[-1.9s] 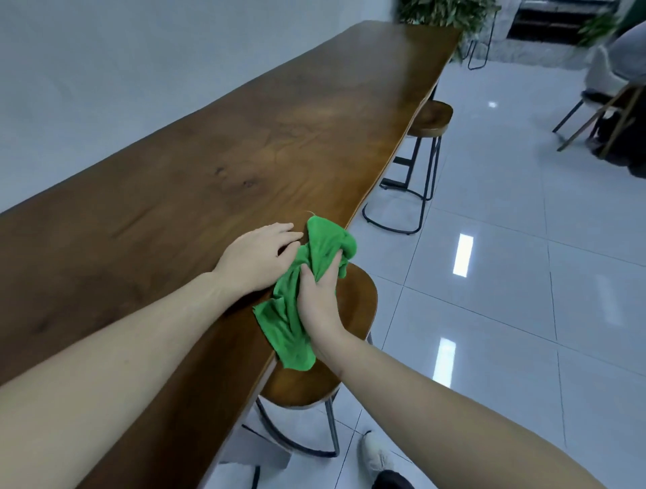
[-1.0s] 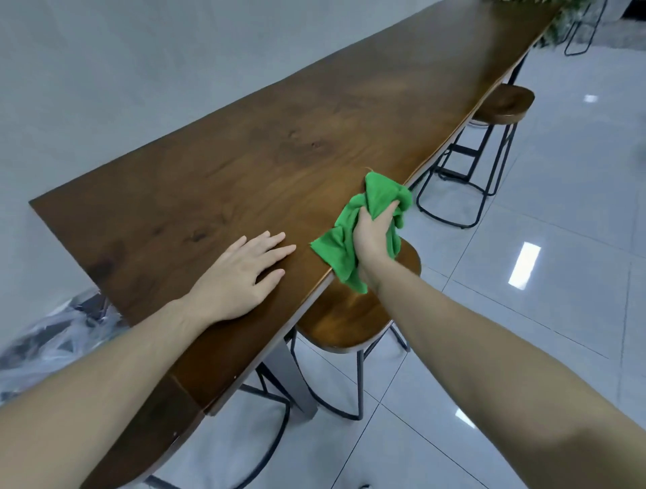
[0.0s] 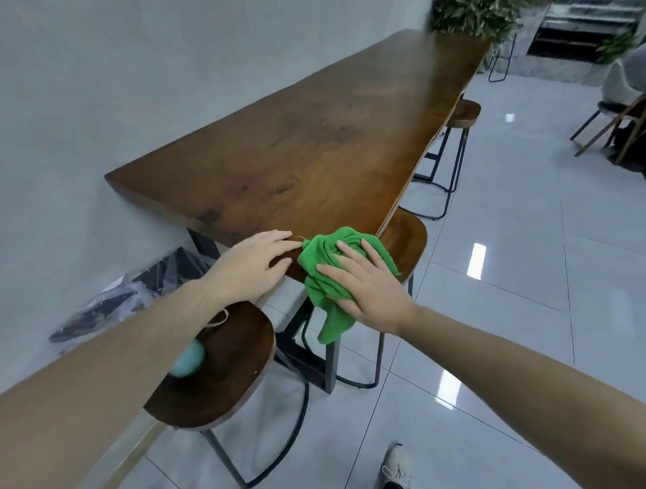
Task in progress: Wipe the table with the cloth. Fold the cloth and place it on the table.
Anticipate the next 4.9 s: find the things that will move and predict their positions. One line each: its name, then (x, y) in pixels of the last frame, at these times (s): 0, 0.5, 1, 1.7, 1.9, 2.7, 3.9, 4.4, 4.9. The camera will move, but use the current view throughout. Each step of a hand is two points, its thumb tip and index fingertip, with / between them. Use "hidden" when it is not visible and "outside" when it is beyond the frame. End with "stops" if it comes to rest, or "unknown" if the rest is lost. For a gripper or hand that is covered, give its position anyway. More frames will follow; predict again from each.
green cloth: (341, 272) (317, 266) (262, 232) (285, 218) (267, 227) (209, 195) (151, 189) (216, 173) (275, 185)
left hand: (289, 256)/(301, 238) (255, 244)/(261, 227) (243, 228)/(227, 214) (317, 266)/(303, 254) (315, 264)/(298, 250) (271, 218)/(257, 202) (240, 197)/(229, 182) (228, 193)/(227, 191) (230, 175)/(223, 179)
right hand: (332, 292)/(319, 263) (299, 283)/(262, 263) (225, 239)/(203, 223) (269, 252)/(256, 264) (237, 246)/(237, 251) (202, 222)/(185, 231) (111, 192)/(107, 192) (197, 186)/(176, 183) (271, 161)/(247, 158)

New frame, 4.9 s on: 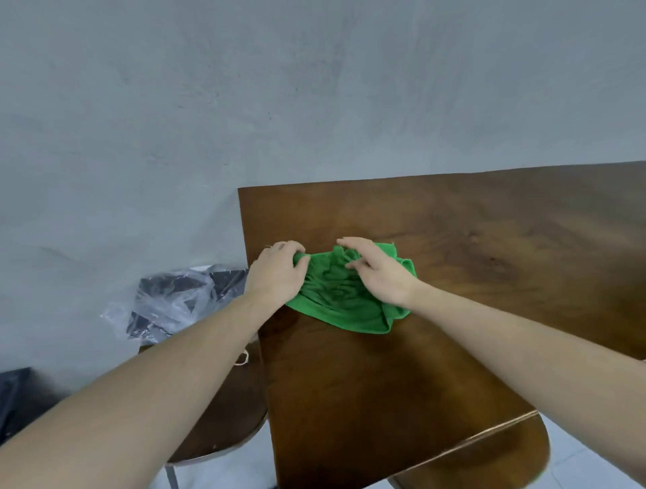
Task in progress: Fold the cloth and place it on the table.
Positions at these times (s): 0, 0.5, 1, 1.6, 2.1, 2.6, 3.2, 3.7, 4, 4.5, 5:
green cloth: (348, 287) (349, 287) (356, 269) (362, 288) (372, 292) (390, 274) (396, 264) (345, 301) (346, 278) (336, 273) (334, 295)
left hand: (306, 253)/(304, 250) (287, 253)/(282, 252) (284, 250)/(285, 253) (333, 230)/(332, 237) (406, 230)/(402, 234) (399, 170)/(415, 188) (368, 120)/(391, 140) (336, 173)/(351, 192) (315, 179)/(322, 189) (297, 217)/(302, 221) (311, 263)/(302, 264)
right hand: (358, 262)/(337, 244) (383, 243)/(388, 241) (442, 221)/(436, 210) (424, 225)/(414, 218) (385, 231)/(376, 198) (402, 237)/(406, 228) (474, 209)/(459, 199) (436, 222)/(422, 214) (408, 196)/(401, 195) (378, 222)/(377, 223) (369, 266)/(370, 264)

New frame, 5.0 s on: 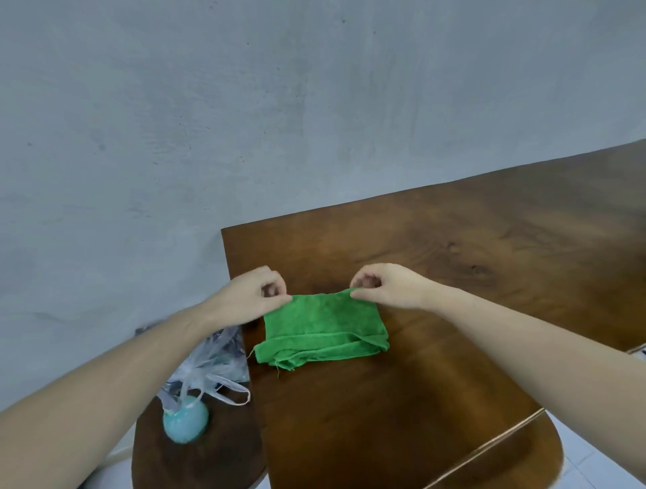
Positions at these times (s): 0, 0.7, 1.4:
green cloth: (321, 327) (284, 250) (262, 233)
left hand: (294, 298)/(286, 300) (252, 231)/(249, 226) (225, 218)/(212, 213)
right hand: (350, 293)/(352, 290) (312, 224)/(309, 217) (290, 214)/(293, 208)

